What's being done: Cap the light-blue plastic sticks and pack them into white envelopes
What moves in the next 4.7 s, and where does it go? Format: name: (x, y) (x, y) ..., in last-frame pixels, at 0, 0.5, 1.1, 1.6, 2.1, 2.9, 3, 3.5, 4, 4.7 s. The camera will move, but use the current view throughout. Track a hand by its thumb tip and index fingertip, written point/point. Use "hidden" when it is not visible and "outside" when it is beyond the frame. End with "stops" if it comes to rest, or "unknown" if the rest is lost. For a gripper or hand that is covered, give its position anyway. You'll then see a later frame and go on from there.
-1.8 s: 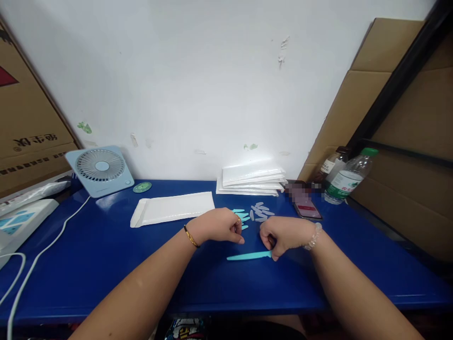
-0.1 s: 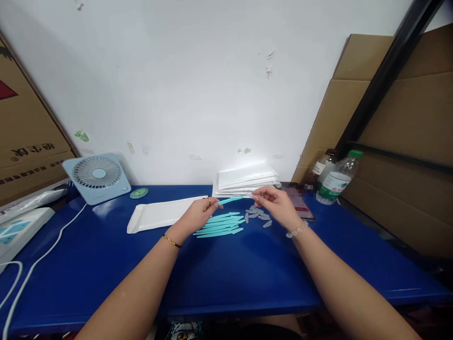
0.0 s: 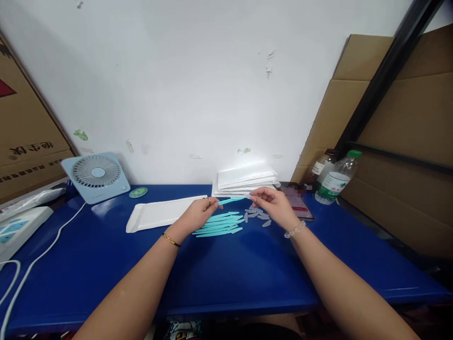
light-blue plastic stick: (228, 200) (238, 223) (231, 243) stops
light-blue plastic stick: hidden hidden hidden (225, 229) (222, 208) (226, 213) (227, 219) (222, 238) stops
clear plastic cap: (248, 196) (251, 225) (249, 249) stops
left hand: (220, 203)/(221, 210) (227, 223)/(228, 230) (221, 233)/(223, 231) (222, 228)/(221, 229) (227, 213)/(223, 219) (227, 214)/(224, 224) (229, 219)/(225, 230) (221, 230)/(222, 230) (225, 217)/(225, 222) (230, 218)/(229, 223)
right hand: (253, 198)/(251, 196) (249, 208)/(245, 209) (251, 227)/(249, 224) (252, 228)/(249, 227) (252, 207)/(251, 208) (245, 208)/(246, 210) (243, 214)/(244, 216) (270, 228)/(267, 225) (255, 209)/(253, 205) (242, 212)/(244, 211)

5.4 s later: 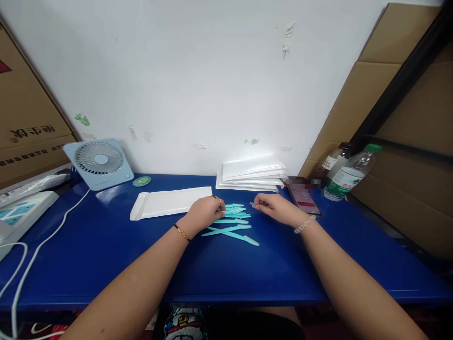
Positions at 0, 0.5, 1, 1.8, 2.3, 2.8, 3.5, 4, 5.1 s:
light-blue plastic stick: hidden (229, 206) (234, 217) (234, 225) (234, 225) (234, 225) hidden hidden hidden
light-blue plastic stick: hidden hidden hidden hidden (233, 201) (236, 206) (231, 220) (231, 220) hidden
light-blue plastic stick: hidden hidden hidden hidden hidden hidden hidden (233, 200) (235, 216)
left hand: (224, 214)/(223, 214) (223, 210)/(223, 212) (231, 218)/(229, 220) (218, 210)/(218, 215) (223, 204)/(221, 209) (228, 212)/(227, 216) (222, 205)/(218, 211) (224, 202)/(221, 208) (220, 208)/(219, 211)
right hand: (258, 208)/(256, 209) (253, 206)/(253, 205) (249, 215)/(247, 213) (261, 210)/(258, 211) (263, 190)/(262, 195) (254, 198)/(253, 204) (258, 196)/(257, 196) (257, 192)/(258, 198) (263, 209)/(261, 209)

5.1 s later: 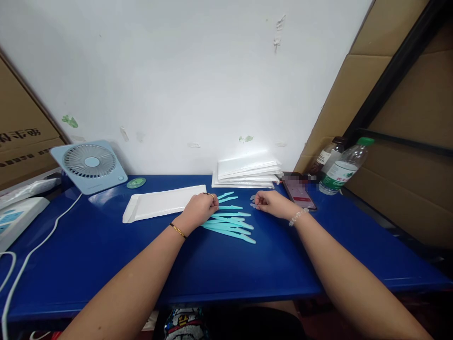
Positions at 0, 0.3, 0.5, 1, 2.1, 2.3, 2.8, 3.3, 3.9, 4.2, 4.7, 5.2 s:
light-blue plastic stick: (225, 200) (225, 200) (225, 200) (224, 200) (233, 209) (231, 212) (231, 212) (231, 212) (231, 212) hidden hidden hidden
light-blue plastic stick: (223, 195) (223, 195) (223, 195) (223, 195) (223, 195) (221, 198) (224, 202) (226, 203) (227, 203) (229, 206) hidden hidden
left hand: (216, 207)/(215, 210) (219, 205)/(217, 207) (221, 207)/(220, 209) (218, 203)/(218, 200) (225, 206)/(222, 208) (219, 200)/(218, 196) (217, 202)/(216, 203) (218, 201)/(217, 203) (219, 201)/(218, 204) (223, 203)/(221, 207) (226, 230)/(225, 224) (232, 224)/(232, 208)
right hand: (259, 206)/(257, 206) (250, 205)/(250, 205) (247, 208)/(247, 207) (262, 196)/(259, 195) (250, 201)/(246, 202) (259, 197)/(254, 194) (252, 200)/(251, 203) (248, 200)/(249, 203) (248, 200)/(249, 204) (245, 203)/(246, 207) (241, 229)/(235, 223) (242, 217)/(238, 211)

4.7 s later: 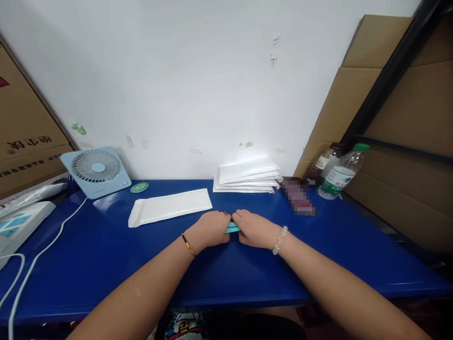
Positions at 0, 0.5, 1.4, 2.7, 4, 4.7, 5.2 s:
white padded envelope: (171, 207) (171, 207) (190, 213) (209, 212) (207, 203) (193, 211) (200, 200)
bunch of light-blue sticks: (232, 227) (236, 220) (245, 197) (257, 206) (228, 173) hidden hidden
left hand: (227, 234)/(226, 228) (233, 228)/(233, 212) (172, 200)/(178, 179) (214, 223)/(217, 205) (218, 208)/(218, 174) (189, 204)/(221, 187) (204, 201)/(212, 189)
right hand: (242, 233)/(236, 227) (243, 221)/(239, 215) (251, 206)/(253, 206) (266, 213)/(268, 213) (226, 160)/(224, 166) (208, 152)/(213, 160) (206, 158)/(224, 165)

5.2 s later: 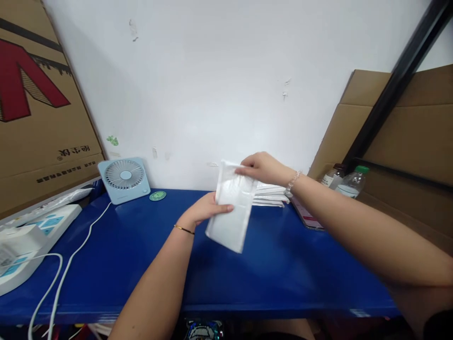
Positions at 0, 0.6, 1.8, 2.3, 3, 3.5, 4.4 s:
white padded envelope: (232, 207) (195, 192) (209, 192) stops
white padded envelope: (269, 186) (269, 186) (236, 203) (201, 182) (176, 228) stops
pile of capped light-blue sticks: hidden hidden hidden (245, 229) (259, 236) stops
light-blue plastic stick: hidden hidden hidden hidden hidden (250, 223) (242, 214)
left hand: (232, 209)/(235, 199) (187, 193)/(184, 191) (223, 186)/(214, 176) (198, 174)/(191, 154) (237, 223)/(237, 213) (248, 224)/(245, 228) (237, 216)/(235, 213)
right hand: (236, 171)/(250, 178) (220, 192)/(218, 192) (257, 219)/(248, 209) (246, 238)/(237, 220) (265, 225)/(262, 222) (260, 225)/(260, 225) (258, 231)/(259, 228)

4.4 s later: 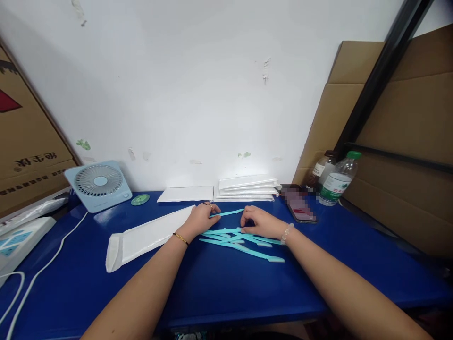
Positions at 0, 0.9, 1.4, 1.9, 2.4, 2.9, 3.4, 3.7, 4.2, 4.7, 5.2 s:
light-blue plastic stick: (270, 241) (270, 241) (270, 241) (262, 234) (238, 216) (230, 210) hidden hidden hidden hidden hidden
light-blue plastic stick: hidden (248, 240) (248, 240) (248, 240) (248, 240) (248, 240) (246, 235) (244, 234) (234, 217) (231, 217) hidden
light-blue plastic stick: hidden hidden hidden hidden (218, 231) (218, 231) (218, 231) (218, 231) (218, 231) (221, 229) (228, 216)
left hand: (221, 217)/(220, 213) (231, 218)/(230, 219) (223, 213)/(222, 215) (223, 215)/(224, 212) (226, 212)/(225, 219) (221, 209)/(220, 216) (236, 229)/(237, 225) (234, 231)/(232, 231) (225, 214)/(223, 216) (220, 229)/(218, 230) (226, 217)/(224, 214)
right hand: (243, 231)/(244, 228) (256, 235)/(256, 232) (256, 219)/(258, 217) (278, 240)/(278, 236) (251, 220)/(256, 224) (252, 212)/(256, 216) (265, 242)/(263, 240) (261, 240)/(262, 238) (258, 220)/(260, 221) (247, 221)/(246, 221) (252, 213)/(251, 214)

